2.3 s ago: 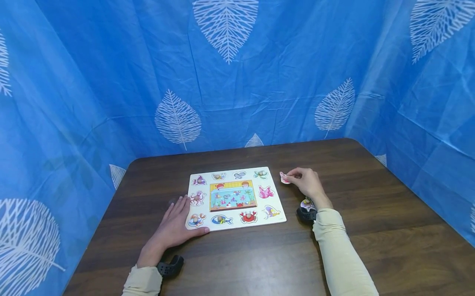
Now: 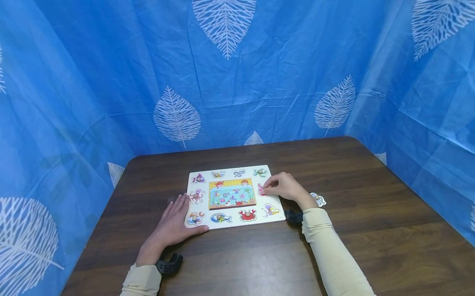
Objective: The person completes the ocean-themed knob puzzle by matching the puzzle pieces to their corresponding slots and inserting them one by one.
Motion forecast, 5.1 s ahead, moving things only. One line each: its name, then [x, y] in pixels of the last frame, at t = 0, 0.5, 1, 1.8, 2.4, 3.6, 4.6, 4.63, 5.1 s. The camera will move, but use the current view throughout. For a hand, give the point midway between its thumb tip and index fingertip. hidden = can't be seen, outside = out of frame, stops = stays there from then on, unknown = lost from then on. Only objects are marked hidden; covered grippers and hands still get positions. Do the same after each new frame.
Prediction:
gray sea creature puzzle piece: [318, 200] [318, 200] [318, 200] [318, 200] [317, 197] [287, 186] [258, 180] [257, 180] [240, 174]
right hand: [265, 192] [274, 187] [288, 187] [310, 193] [316, 198] [291, 185] [262, 180] [261, 180] [245, 176]

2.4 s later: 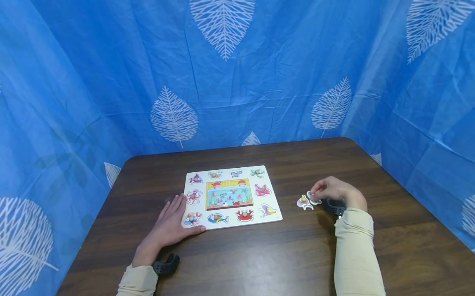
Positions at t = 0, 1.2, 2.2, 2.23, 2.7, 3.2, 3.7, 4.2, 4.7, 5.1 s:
gray sea creature puzzle piece: [313, 197] [284, 186] [256, 180] [255, 180] [238, 175] stops
right hand: [313, 198] [288, 185] [259, 180] [258, 180] [242, 177] [238, 175] [237, 173] [237, 173] [244, 178] [255, 181]

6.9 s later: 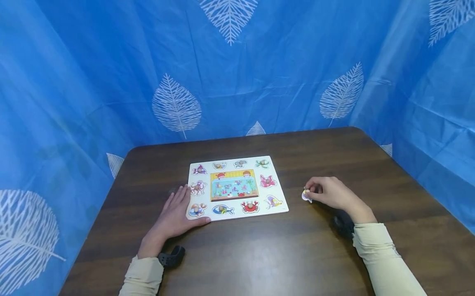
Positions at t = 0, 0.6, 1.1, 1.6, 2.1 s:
purple and yellow fish puzzle piece: [308, 196] [303, 196] [284, 197] [273, 200] hidden
right hand: [310, 195] [307, 196] [290, 200] [279, 204] unknown

